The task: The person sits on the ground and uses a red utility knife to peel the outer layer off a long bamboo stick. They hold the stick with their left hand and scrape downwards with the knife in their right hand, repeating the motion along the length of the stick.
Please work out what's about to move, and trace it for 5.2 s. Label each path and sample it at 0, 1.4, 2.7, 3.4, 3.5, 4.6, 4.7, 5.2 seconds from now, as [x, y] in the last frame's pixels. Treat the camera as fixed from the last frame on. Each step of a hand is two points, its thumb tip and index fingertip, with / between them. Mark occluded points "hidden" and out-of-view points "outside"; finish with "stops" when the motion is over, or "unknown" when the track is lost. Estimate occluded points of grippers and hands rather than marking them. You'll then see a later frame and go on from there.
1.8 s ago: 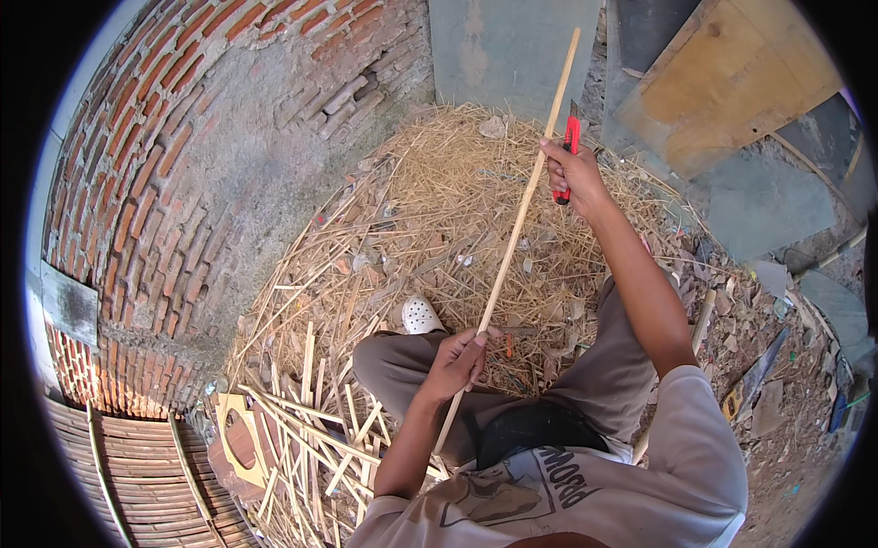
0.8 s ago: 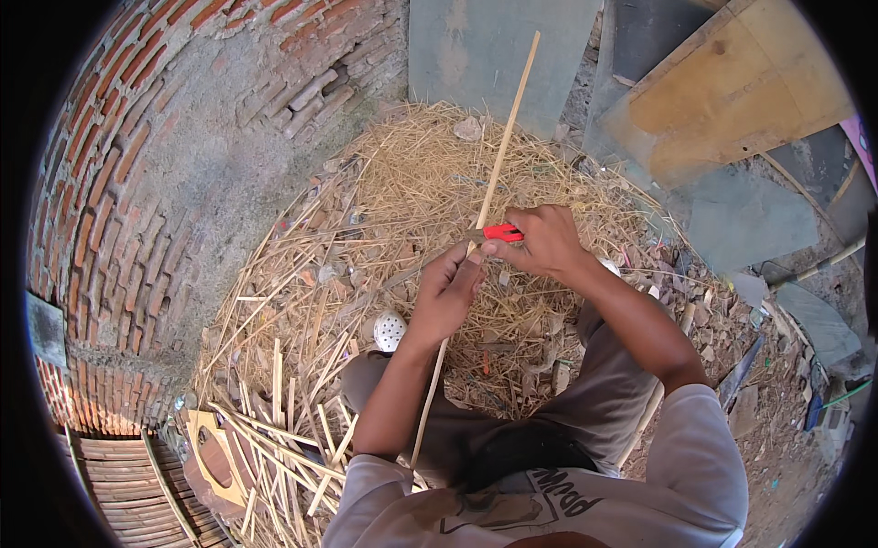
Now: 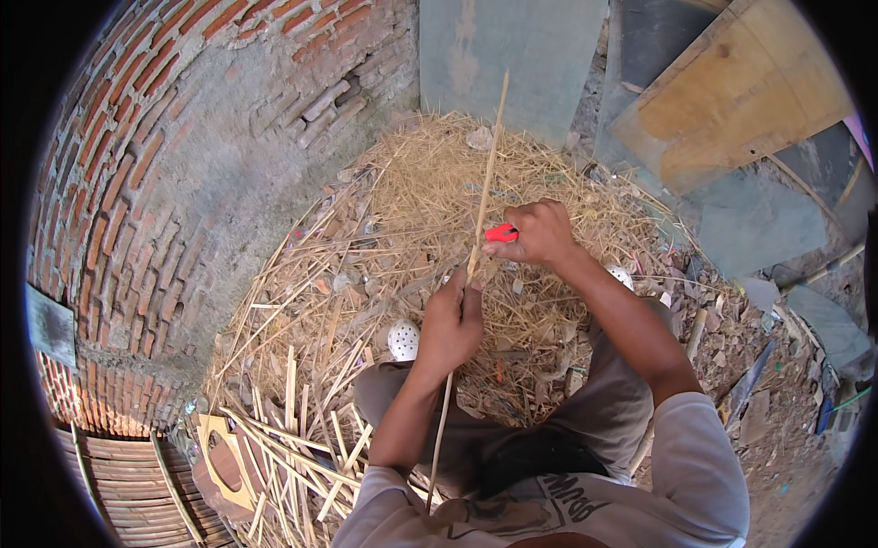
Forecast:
long bamboo stick: [472, 266] [491, 318] [498, 321] [569, 358] [524, 366] [496, 308] [496, 306] [486, 304]
red utility knife: [501, 234] [516, 302] [533, 244] hidden hidden [526, 258] [527, 237] [518, 240]
left hand: [476, 287]/[479, 271] [480, 359]/[501, 364] [488, 397]/[504, 410] [496, 472]/[505, 484] [493, 475]/[502, 488] [492, 351]/[507, 367] [487, 359]/[502, 374] [484, 379]/[495, 390]
right hand: [485, 249]/[521, 228] [501, 332]/[534, 297] [513, 264]/[550, 241] [595, 148]/[611, 169] [602, 148]/[615, 170] [507, 284]/[541, 255] [507, 261]/[543, 238] [501, 266]/[535, 234]

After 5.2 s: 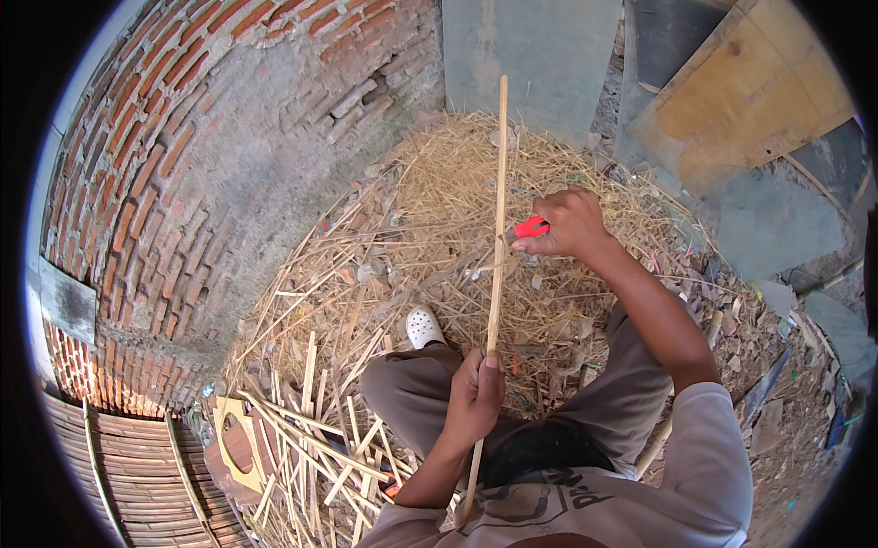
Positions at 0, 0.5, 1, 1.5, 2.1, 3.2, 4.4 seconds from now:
long bamboo stick: [497, 285] [490, 288] [538, 312] [502, 275] [512, 289] [487, 287] [541, 331]
red utility knife: [530, 227] [522, 228] [577, 163] [526, 291] [539, 240] [514, 286] [594, 154]
left hand: [491, 356]/[502, 369] [486, 354]/[497, 368] [514, 388]/[523, 404] [493, 339]/[508, 355] [501, 361]/[511, 377] [482, 348]/[495, 360] [514, 437]/[516, 445]
right hand: [512, 251]/[546, 223] [508, 252]/[544, 223] [556, 167]/[583, 178] [510, 314]/[544, 282] [519, 263]/[554, 239] [499, 317]/[536, 286] [575, 153]/[605, 165]

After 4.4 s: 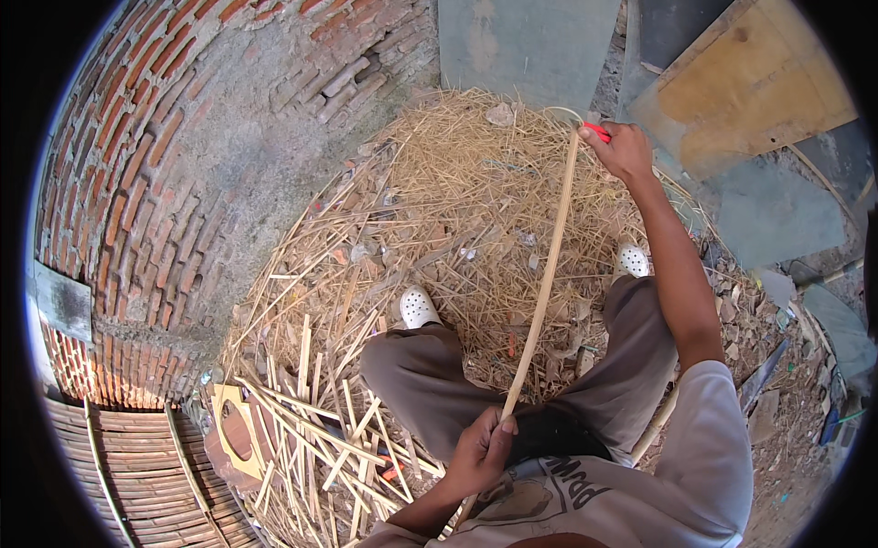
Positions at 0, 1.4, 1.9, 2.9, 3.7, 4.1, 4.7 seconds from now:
long bamboo stick: [539, 315] [480, 278] [513, 300] [477, 279] [494, 325] [475, 284] [494, 294]
red utility knife: [597, 132] [515, 245] [557, 162] [506, 275] [502, 287] [500, 294] [527, 216]
left hand: [511, 426]/[513, 434] [478, 345]/[490, 361] [496, 404]/[501, 418] [476, 349]/[487, 356] [481, 412]/[491, 417] [468, 345]/[485, 356] [483, 369]/[493, 382]
right hand: [577, 130]/[608, 144] [494, 270]/[535, 238] [533, 176]/[567, 168] [488, 304]/[524, 261] [603, 122]/[621, 162] [486, 318]/[521, 284] [501, 243]/[542, 222]

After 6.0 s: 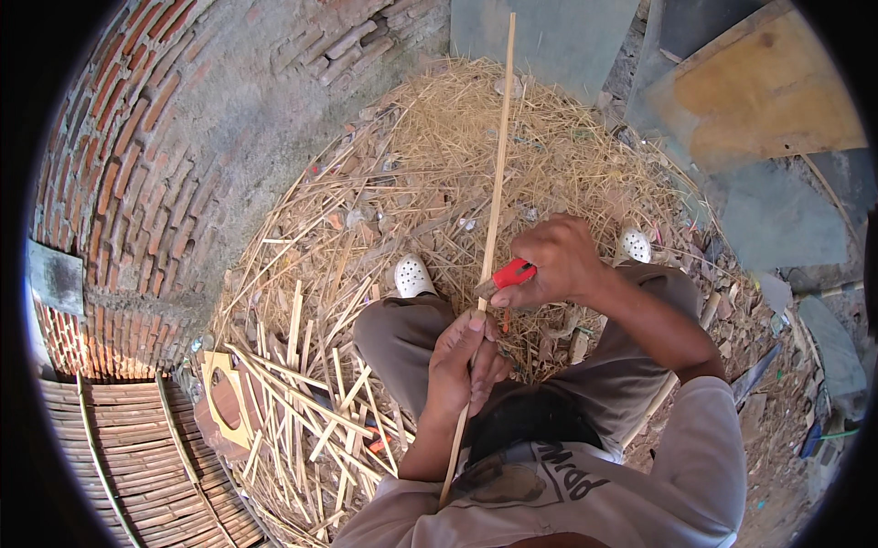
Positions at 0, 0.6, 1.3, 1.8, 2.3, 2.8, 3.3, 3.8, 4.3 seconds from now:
long bamboo stick: [488, 258] [496, 275] [527, 304] [482, 264] [493, 269] [510, 300] [477, 270] [492, 271] [482, 269]
red utility knife: [512, 274] [532, 194] [524, 224] [517, 246] [529, 217] [519, 233] [508, 249] [526, 203] [516, 227]
left hand: [470, 314]/[491, 334] [480, 339]/[496, 363] [495, 398]/[503, 409] [476, 340]/[474, 311] [485, 346]/[485, 313] [482, 392]/[496, 368] [468, 327]/[482, 304] [482, 334]/[494, 311] [475, 338]/[482, 308]
right hand: [494, 306]/[533, 269] [506, 215]/[553, 203] [635, 94]/[641, 134] [496, 267]/[535, 237] [504, 245]/[549, 216] [627, 93]/[635, 136] [488, 263]/[531, 240] [501, 229]/[546, 217] [494, 251]/[532, 221]

